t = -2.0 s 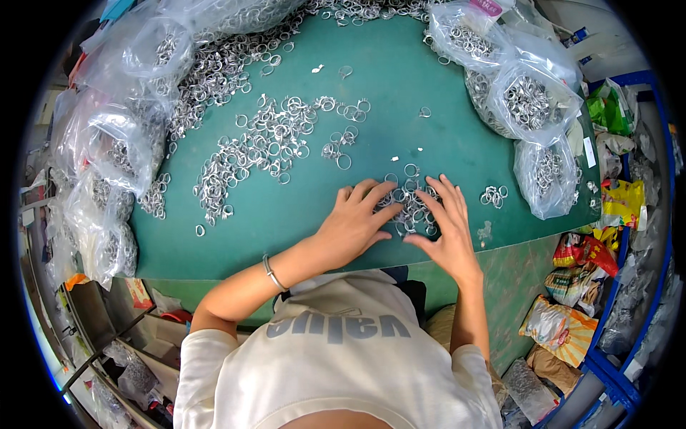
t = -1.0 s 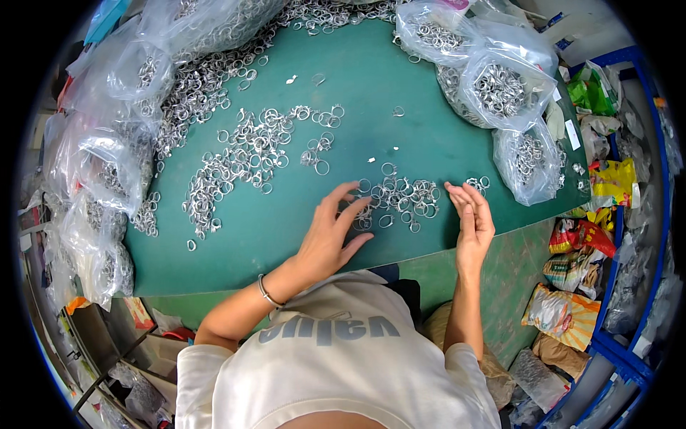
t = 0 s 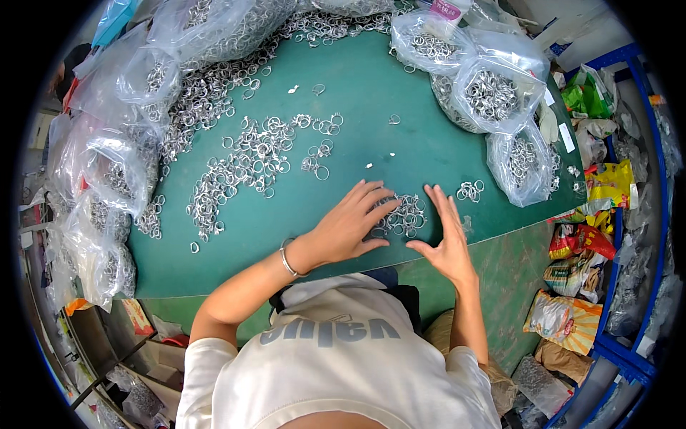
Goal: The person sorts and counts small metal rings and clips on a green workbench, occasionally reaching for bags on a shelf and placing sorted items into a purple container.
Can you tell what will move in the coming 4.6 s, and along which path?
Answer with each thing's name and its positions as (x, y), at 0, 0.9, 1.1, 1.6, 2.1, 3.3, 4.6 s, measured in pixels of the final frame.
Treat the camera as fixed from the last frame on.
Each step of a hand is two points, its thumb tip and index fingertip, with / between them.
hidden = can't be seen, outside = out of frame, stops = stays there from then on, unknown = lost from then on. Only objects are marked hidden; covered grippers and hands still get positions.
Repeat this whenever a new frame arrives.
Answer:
handful of metal rings: (401, 214) (392, 214) (393, 218) (351, 231) (349, 232) (433, 184) (315, 26)
large clear plastic bag of rings: (238, 26) (238, 26) (238, 26) (238, 26) (238, 26) (238, 26) (226, 13)
left hand: (383, 249)/(400, 199) (369, 255)/(379, 199) (383, 244)/(399, 197) (351, 248)/(344, 215) (353, 257)/(341, 200) (362, 232)/(360, 224) outside
right hand: (407, 246)/(432, 187) (383, 232)/(390, 191) (398, 236)/(428, 176) (356, 251)/(352, 201) (355, 240)/(348, 220) (442, 158)/(429, 150) outside

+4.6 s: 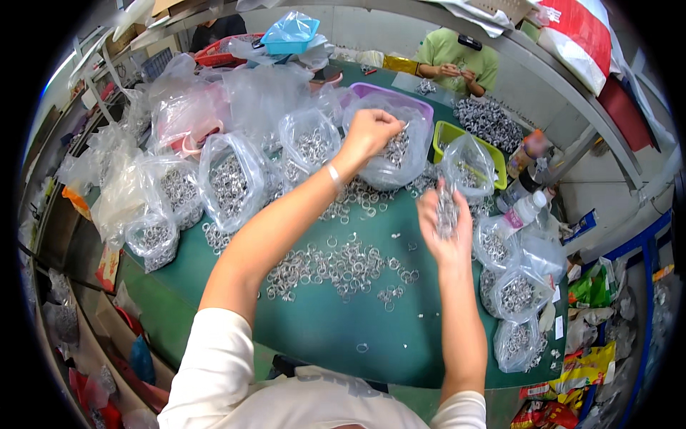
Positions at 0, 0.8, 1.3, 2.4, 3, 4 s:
left hand: (400, 126)/(396, 130) (369, 121)/(355, 96) (361, 95)/(360, 95) (362, 347)/(373, 329) (365, 311)/(372, 298) (357, 326)/(368, 313)
right hand: (455, 189)/(444, 183) (415, 140)/(431, 139) (432, 115)/(427, 120) (390, 328)/(390, 311) (390, 318)/(391, 308) (384, 343)/(386, 330)

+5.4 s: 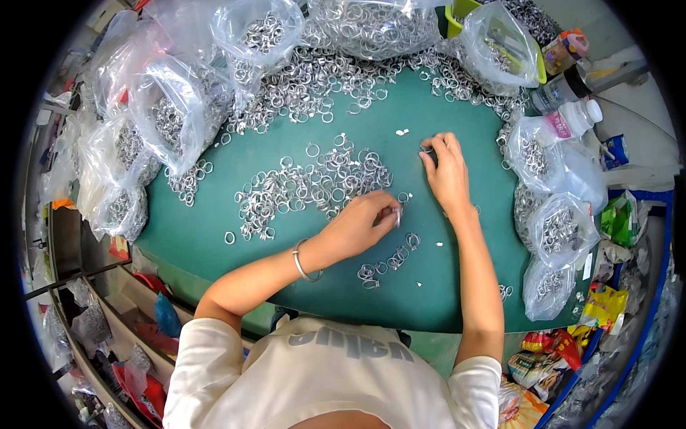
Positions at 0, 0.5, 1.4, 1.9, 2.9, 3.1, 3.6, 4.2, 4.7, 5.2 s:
small tangle of metal rings: hidden hidden hidden hidden (414, 206) (422, 201) (412, 206) (434, 220) (414, 239) (392, 277)
left hand: (385, 223)/(398, 214) (371, 247)/(384, 233) (381, 277)/(395, 264) (371, 276)/(386, 261) (336, 194)/(345, 170) (360, 221)/(368, 204) (357, 238)/(369, 230) (371, 239)/(381, 228) (405, 250)/(412, 237) (384, 273)/(393, 271)
right hand: (423, 159)/(426, 149) (411, 225)/(407, 210) (406, 256)/(405, 248) (443, 213)/(447, 203) (409, 210)/(409, 191) (429, 193)/(422, 180) (433, 201)/(433, 182) (443, 216)/(437, 211) (426, 235)/(422, 229) (404, 271)/(398, 264)

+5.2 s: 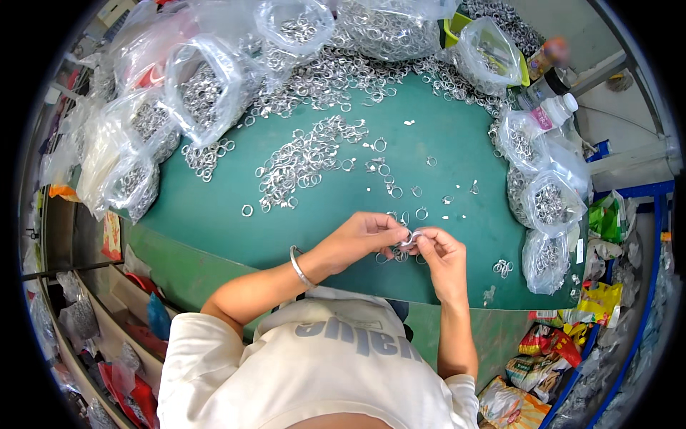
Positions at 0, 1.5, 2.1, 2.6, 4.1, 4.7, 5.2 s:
small tangle of metal rings: (409, 240) (388, 256) (375, 233) (377, 245) (381, 245) (405, 247) (521, 73)
left hand: (403, 236)/(409, 237) (378, 257)/(381, 253) (372, 244)/(373, 228) (377, 233)/(390, 241) (370, 255)/(364, 249) (372, 234)/(367, 226) (368, 230)/(373, 211)
right hand: (419, 237)/(412, 232) (395, 255)/(396, 252) (382, 237)/(386, 231) (386, 241)/(385, 234) (381, 244)/(386, 250) (404, 238)/(395, 245) (506, 76)/(511, 76)

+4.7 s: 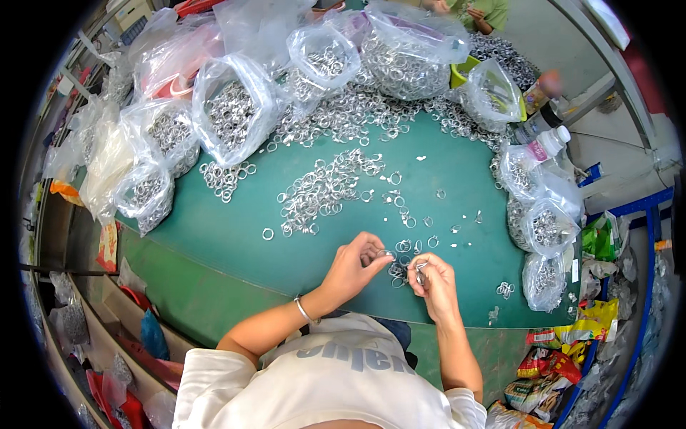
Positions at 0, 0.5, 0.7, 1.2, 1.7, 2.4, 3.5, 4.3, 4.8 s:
small tangle of metal rings: (419, 271) (518, 110) hidden hidden hidden hidden hidden hidden hidden
left hand: (387, 260)/(382, 253) (383, 257)/(388, 239) (380, 250)/(384, 225) (402, 267)/(406, 239) (403, 250)/(410, 230) (427, 259)/(441, 242) (278, 215)/(276, 191) (288, 202)/(289, 190) (371, 236)/(373, 220)
right hand: (418, 263)/(409, 270) (506, 112)/(510, 111) (484, 116)/(482, 115) (405, 254)/(405, 253) (531, 176)/(533, 178) (442, 267)/(444, 243) (390, 218)/(389, 173) (419, 209)/(418, 202) (379, 240)/(380, 230)

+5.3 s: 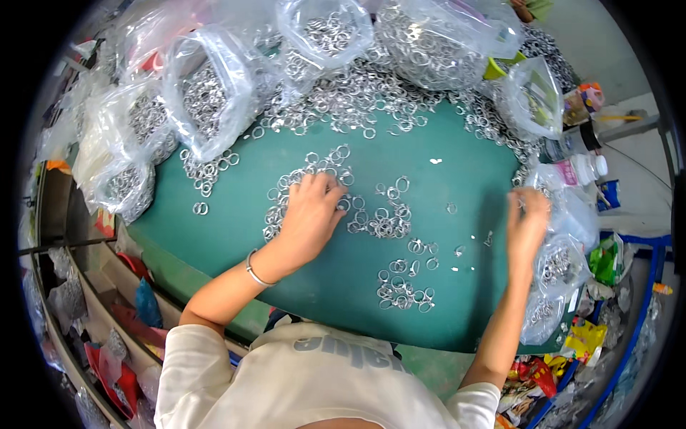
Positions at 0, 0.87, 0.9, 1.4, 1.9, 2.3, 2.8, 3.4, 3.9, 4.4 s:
left hand: (339, 214)/(347, 190) (222, 223)/(217, 205) (237, 222)/(233, 202) (315, 210)/(324, 202) (337, 211)/(338, 205) (349, 212)/(348, 198) (329, 240)/(337, 235) (218, 210)/(216, 207) (307, 241)/(305, 213) (342, 238)/(354, 213)
right hand: (512, 200)/(516, 195) (352, 215)/(344, 196) (357, 217)/(350, 201) (370, 195)/(366, 183) (369, 191)/(368, 181) (394, 220)/(384, 215) (348, 275)/(350, 255) (345, 229)/(344, 206) (374, 232)/(379, 219) (377, 229)/(381, 214)

